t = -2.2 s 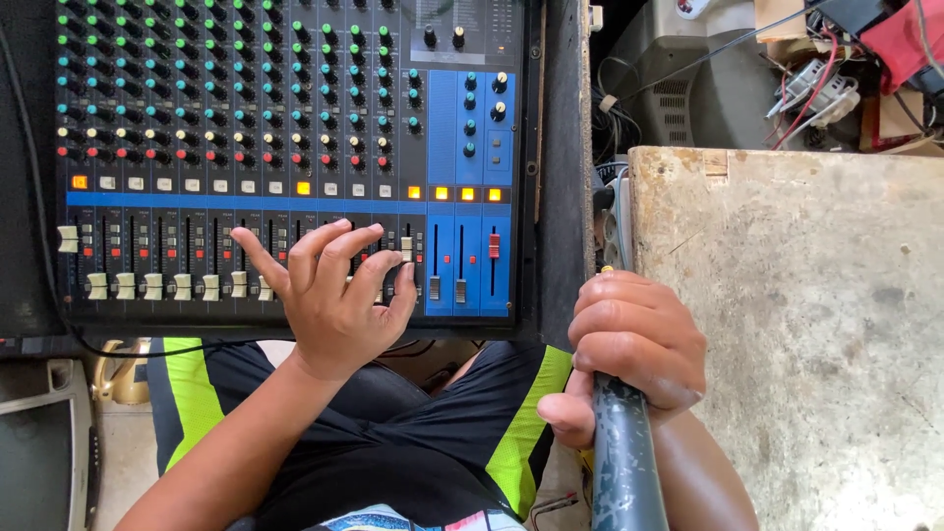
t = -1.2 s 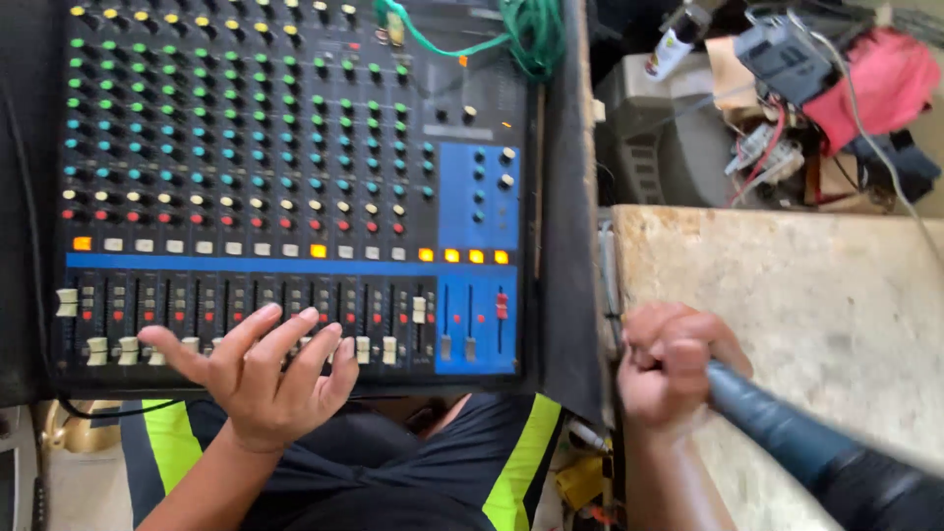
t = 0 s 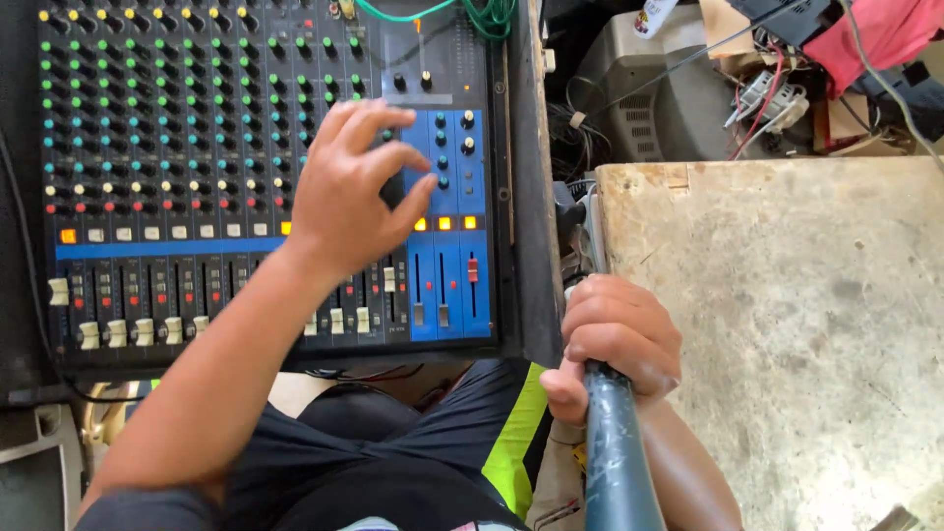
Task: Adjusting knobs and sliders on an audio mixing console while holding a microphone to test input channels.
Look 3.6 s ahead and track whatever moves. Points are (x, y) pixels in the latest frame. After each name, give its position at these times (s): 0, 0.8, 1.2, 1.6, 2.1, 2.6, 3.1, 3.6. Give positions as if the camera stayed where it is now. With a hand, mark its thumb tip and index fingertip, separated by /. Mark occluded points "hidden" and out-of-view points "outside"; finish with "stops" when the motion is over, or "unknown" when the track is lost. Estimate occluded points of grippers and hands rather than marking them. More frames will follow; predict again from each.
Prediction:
dark gray handheld microphone: (615, 435) (607, 425) (609, 423) (609, 416) stops
left hand: (435, 176)/(423, 173) (448, 187)/(434, 173) (448, 187)/(433, 172) (452, 185)/(433, 173) (448, 184)/(441, 172) stops

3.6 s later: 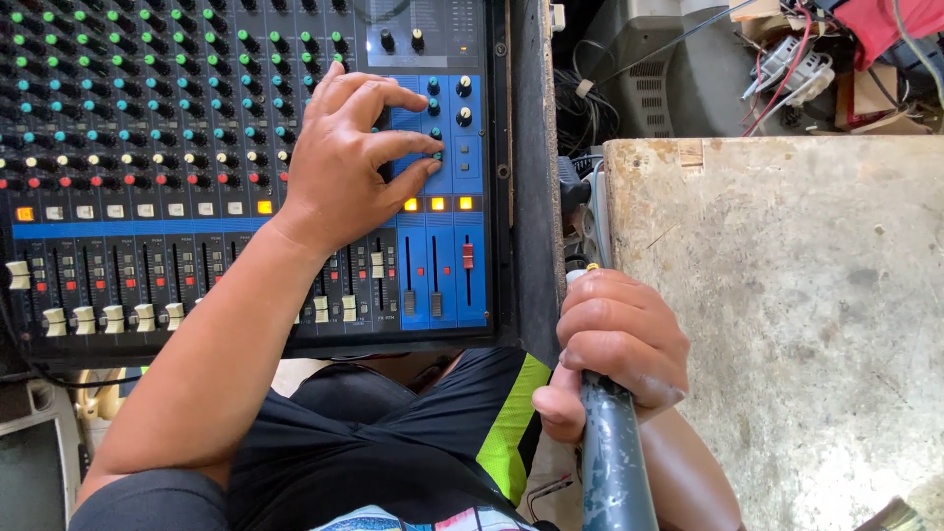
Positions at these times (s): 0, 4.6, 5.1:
dark gray handheld microphone: (612, 440) (613, 469) (609, 469)
right hand: (548, 396)/(572, 359) (541, 443)/(567, 383) (537, 441)/(565, 382)

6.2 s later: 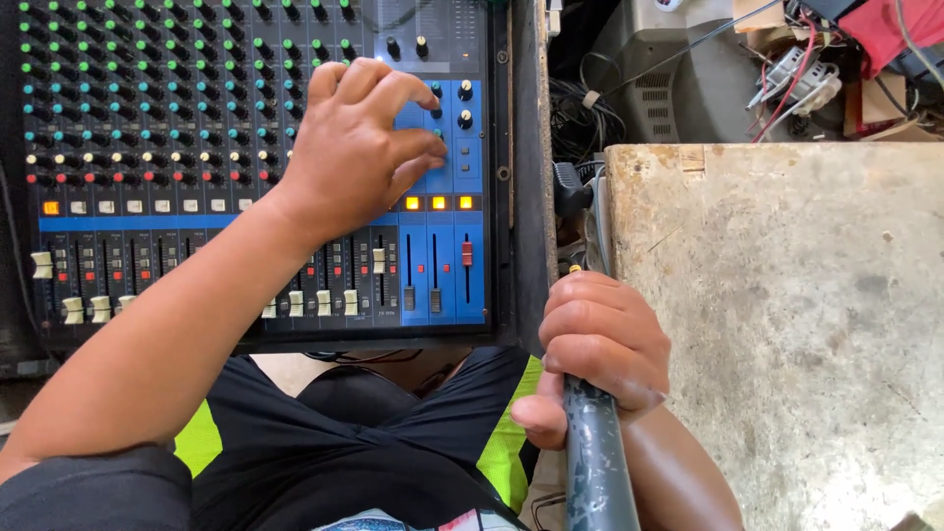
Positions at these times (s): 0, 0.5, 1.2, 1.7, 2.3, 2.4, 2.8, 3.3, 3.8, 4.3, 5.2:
left hand: (440, 162)/(432, 155) (459, 153)/(424, 144) (436, 166)/(402, 158) (448, 171)/(423, 149) (447, 165)/(429, 152) (443, 164)/(432, 152) (436, 171)/(435, 147) (443, 171)/(428, 149) (437, 154)/(437, 158) (438, 154)/(439, 155) (436, 156)/(444, 151)

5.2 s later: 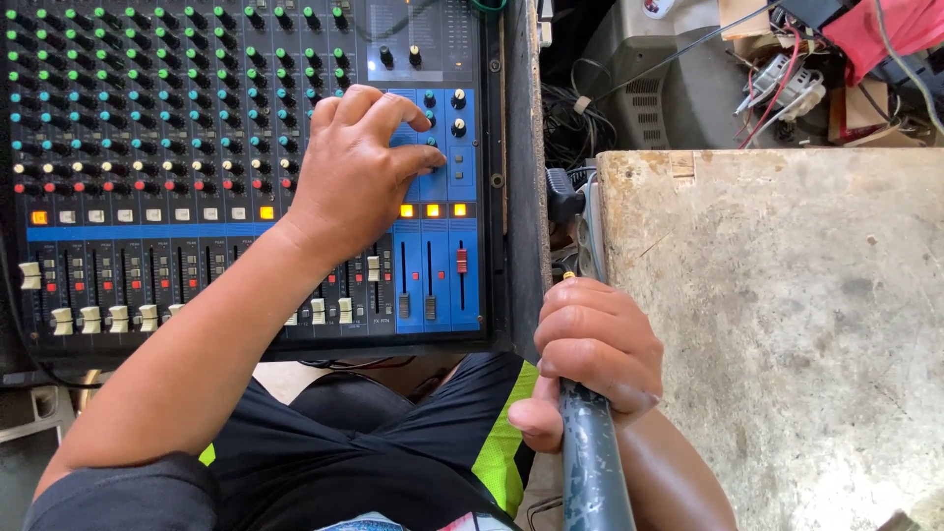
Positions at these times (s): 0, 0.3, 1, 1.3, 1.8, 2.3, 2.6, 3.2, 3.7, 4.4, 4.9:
left hand: (431, 164)/(439, 159) (432, 163)/(439, 160) (430, 163)/(431, 164) (432, 164)/(431, 162) (428, 152)/(430, 152) (426, 164)/(430, 157) (424, 169)/(426, 156) (431, 164)/(430, 158) (438, 181)/(415, 162) (437, 172)/(422, 157) (437, 170)/(424, 158)

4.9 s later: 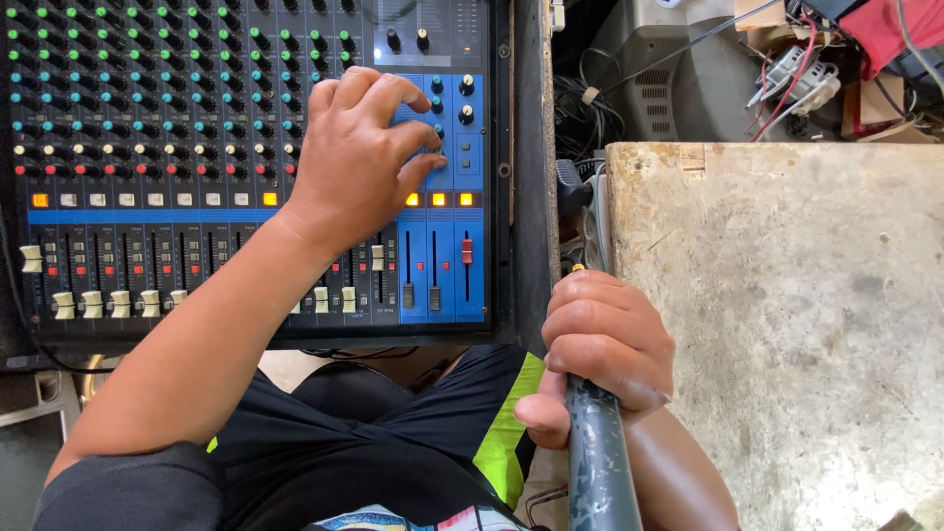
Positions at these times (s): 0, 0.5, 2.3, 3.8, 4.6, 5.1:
dark gray handheld microphone: (597, 442) (597, 446) (587, 458) (582, 442) stops
left hand: (444, 160)/(430, 147) (430, 170)/(411, 149) (15, 112)/outside (28, 140)/(6, 142) (14, 125)/(1, 133) (28, 130)/(7, 129)
right hand: (526, 410)/(559, 363) (524, 411)/(555, 363) (516, 414)/(545, 370) stops

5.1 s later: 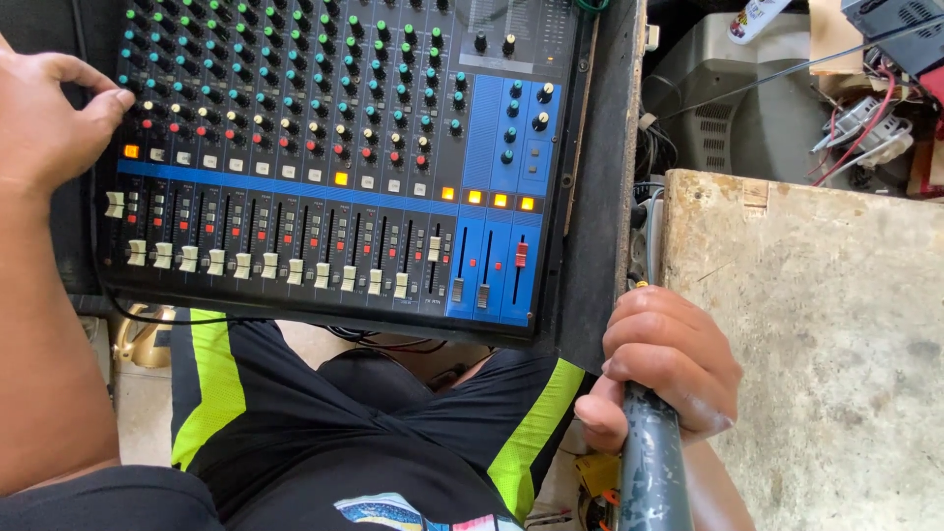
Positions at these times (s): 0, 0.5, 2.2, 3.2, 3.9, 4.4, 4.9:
dark gray handheld microphone: (652, 453) (652, 452) (664, 458) (668, 465) (680, 387) (615, 389) (629, 332)
left hand: (130, 86)/(112, 84) (106, 69)/(99, 76) (125, 94)/(110, 104) unknown
right hand: (592, 418)/(611, 373) (592, 420)/(610, 373) (603, 425)/(620, 379) (607, 406)/(622, 375) (589, 291)/(609, 317) (580, 281)/(608, 327) (568, 289)/(593, 320)

